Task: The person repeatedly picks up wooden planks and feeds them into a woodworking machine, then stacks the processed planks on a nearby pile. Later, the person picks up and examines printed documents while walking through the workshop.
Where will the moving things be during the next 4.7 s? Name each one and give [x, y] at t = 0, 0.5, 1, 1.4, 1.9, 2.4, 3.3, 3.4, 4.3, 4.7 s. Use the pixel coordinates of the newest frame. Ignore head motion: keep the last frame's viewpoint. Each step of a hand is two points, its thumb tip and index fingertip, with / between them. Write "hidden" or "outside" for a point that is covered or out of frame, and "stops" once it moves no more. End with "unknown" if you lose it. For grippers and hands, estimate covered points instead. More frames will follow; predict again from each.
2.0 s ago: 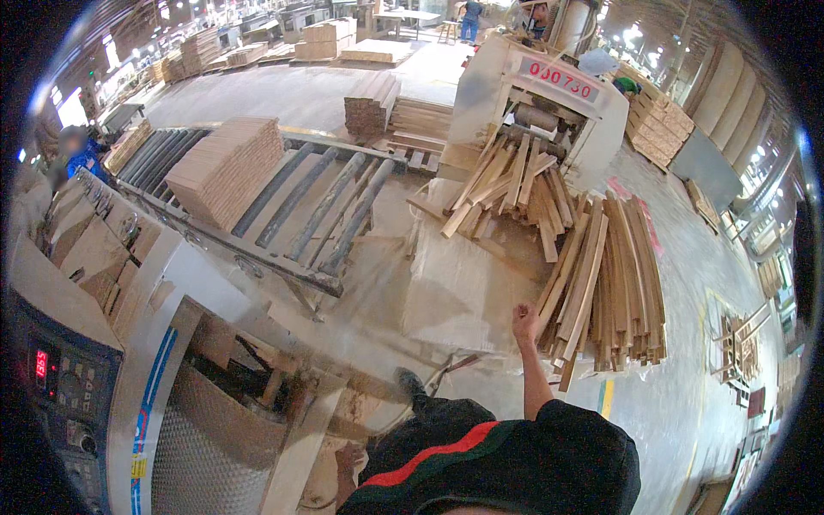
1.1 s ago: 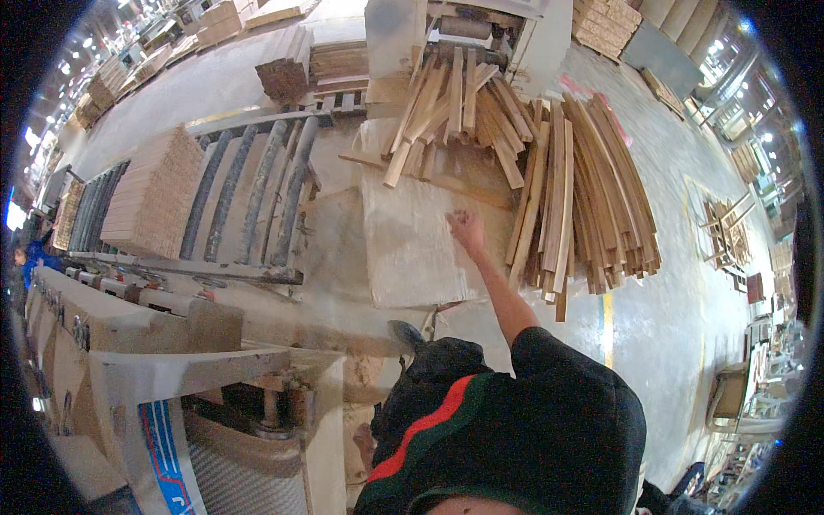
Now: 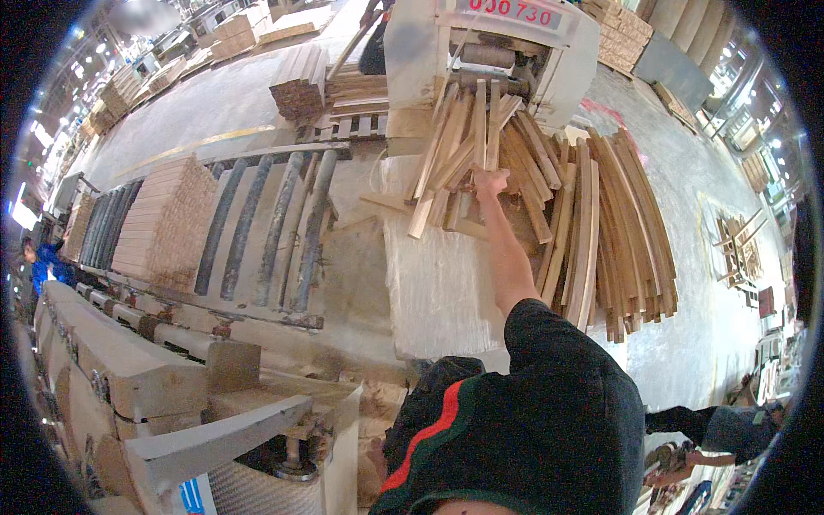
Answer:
pair of long wooden planks: [487, 129] [469, 181] [477, 165] [517, 197] [594, 244] [588, 284] outside stops
left hand: [375, 439]/[377, 438] [375, 446]/[377, 444] [370, 446]/[371, 444] [366, 439]/[367, 437] [364, 440]/[363, 437] [353, 475]/[353, 471] outside outside outside outside
right hand: [476, 167]/[503, 172] [460, 251]/[481, 253] [448, 235]/[478, 232] [493, 277]/[514, 270] [564, 302]/[584, 299] [550, 340]/[582, 332] [433, 494]/[438, 494] [419, 501]/[426, 502] [349, 513]/[360, 512] outside

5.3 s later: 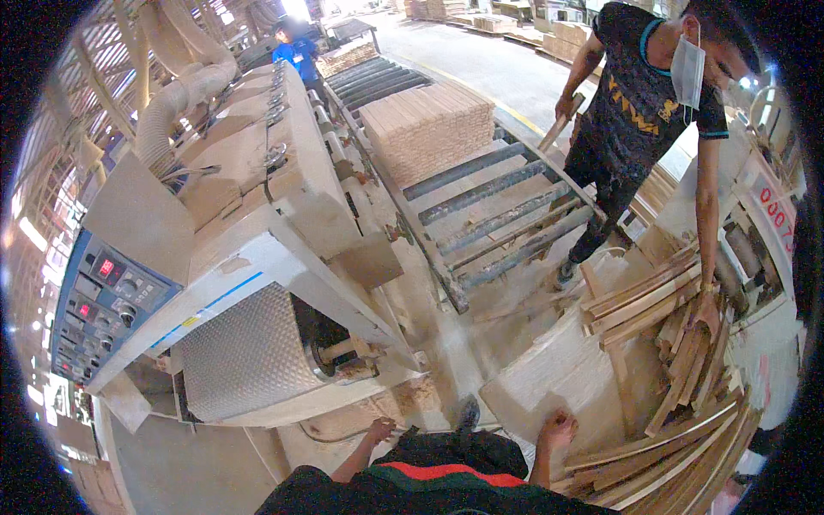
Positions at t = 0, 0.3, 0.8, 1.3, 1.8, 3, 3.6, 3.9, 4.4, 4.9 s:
left hand: [396, 425]/[397, 423] [394, 422]/[395, 420] [397, 423]/[398, 420] [418, 415]/[417, 406] [399, 431]/[401, 430] [401, 426]/[404, 427] [404, 427]/[404, 425] [403, 436]/[405, 429] [406, 424]/[406, 425] [405, 427]/[407, 425]

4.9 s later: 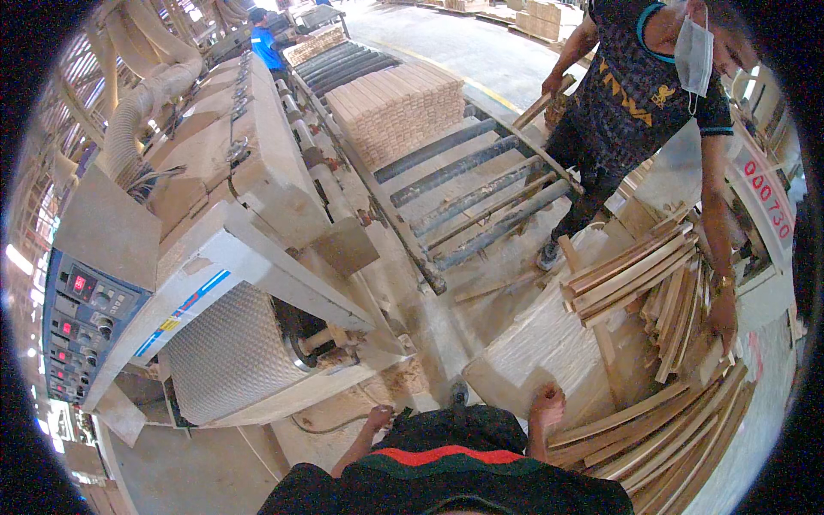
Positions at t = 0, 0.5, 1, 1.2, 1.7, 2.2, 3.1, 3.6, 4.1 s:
left hand: [395, 412]/[396, 409] [395, 416]/[396, 410] [406, 394]/[404, 390] [419, 356]/[416, 358] [403, 225]/[411, 233] [411, 269]/[410, 274] [334, 169]/[342, 172] [338, 155]/[343, 153] [338, 169]/[342, 168]
right hand: [552, 385]/[554, 391] [554, 386]/[555, 392] [550, 388]/[551, 396] [550, 388]/[550, 399] [551, 381]/[554, 387] [557, 392]/[558, 399] [537, 242]/[540, 245] [472, 106]/[470, 107] [467, 104]/[462, 114]

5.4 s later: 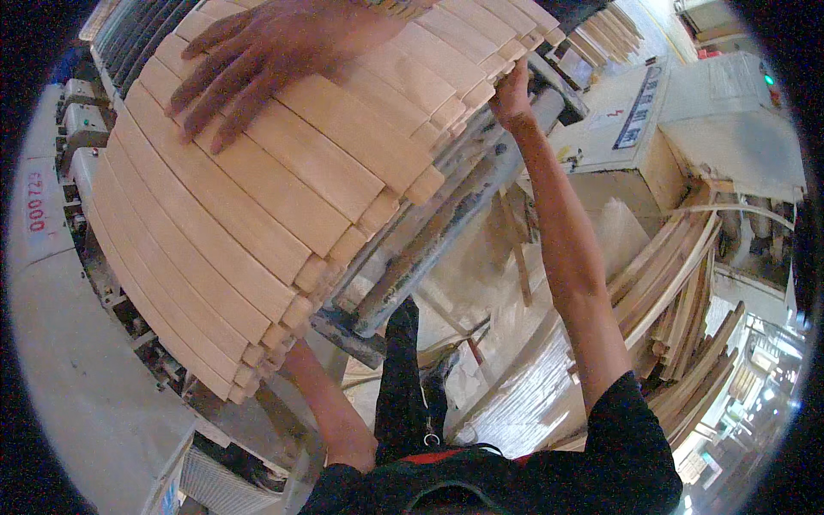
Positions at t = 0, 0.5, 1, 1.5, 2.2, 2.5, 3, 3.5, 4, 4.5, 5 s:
large stack of wooden slats: [296, 167] [348, 224] [368, 165] [385, 197] stops
printed paper slip: hidden hidden hidden hidden [365, 491] [365, 491] [365, 491] [365, 491] [365, 490] outside outside
left hand: [255, 327]/[257, 310] [278, 349]/[280, 332] [284, 333]/[288, 314] [326, 341]/[319, 314] outside [368, 498]/[350, 490] [470, 498]/[474, 493] [426, 497]/[426, 490] [461, 486]/[462, 480] outside outside
right hand: [526, 47]/[492, 37] [568, 92]/[532, 72] [565, 109]/[544, 94] [520, 337]/[520, 320] outside/[398, 507] outside outside [353, 490]/[350, 487] [364, 484]/[357, 485] outside outside

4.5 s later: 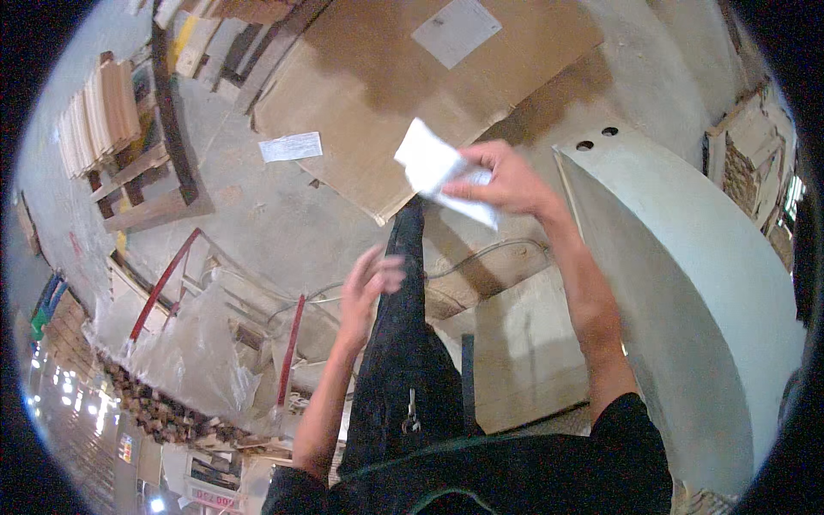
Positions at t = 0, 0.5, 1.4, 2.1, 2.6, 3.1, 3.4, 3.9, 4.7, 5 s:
printed paper slip: [445, 174] outside outside outside outside outside outside [281, 514] [141, 466] [109, 407]
left hand: [377, 280]/[380, 258] outside outside outside outside outside outside [292, 511]/[291, 505] [145, 467]/[143, 459] [118, 411]/[118, 404]
right hand: [451, 190]/[447, 177] outside outside outside outside [303, 508]/[307, 508] [285, 495]/[288, 494] [227, 489]/[223, 481] [171, 425]/[164, 409] [169, 349]/[170, 332]

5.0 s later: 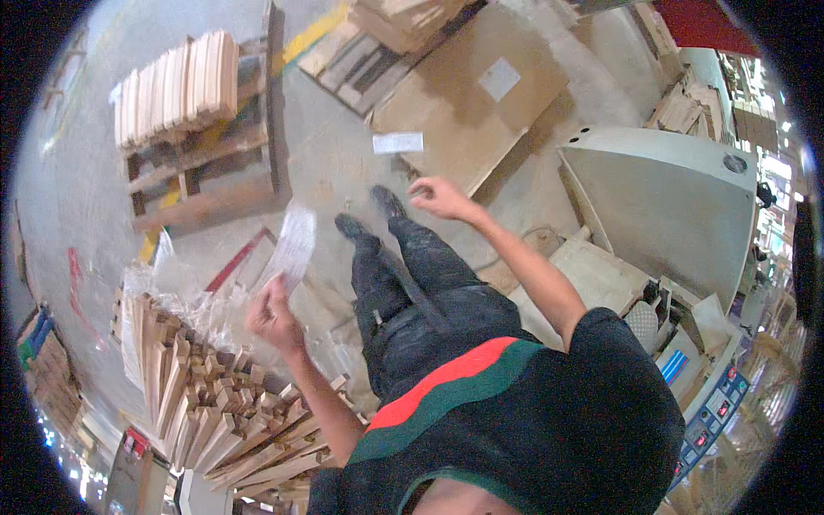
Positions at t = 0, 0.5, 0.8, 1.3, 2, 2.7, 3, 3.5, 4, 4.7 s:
printed paper slip: [291, 251] [339, 280] [344, 299] [348, 288] [347, 285] [340, 280] [360, 282] [371, 280] [375, 278] [379, 285]
printed paper slip: [398, 142] [398, 142] [400, 149] [412, 133] [412, 134] [412, 134] [381, 103] [372, 97] stops
left hand: [276, 282]/[277, 275] [361, 304]/[343, 305] [373, 309]/[356, 315] [374, 298]/[366, 308] [373, 297]/[362, 305] [329, 289]/[330, 293] [337, 304]/[333, 303] [334, 309]/[346, 301] [335, 308]/[349, 299] [340, 316]/[353, 309]
right hand: [415, 206]/[415, 195] [409, 152]/[411, 141] [406, 147]/[406, 137] [420, 131]/[421, 129] [420, 132]/[423, 129] [419, 128]/[422, 127] [389, 92]/[389, 88] [375, 83]/[371, 83] [372, 85]/[369, 85] [370, 88]/[366, 88]

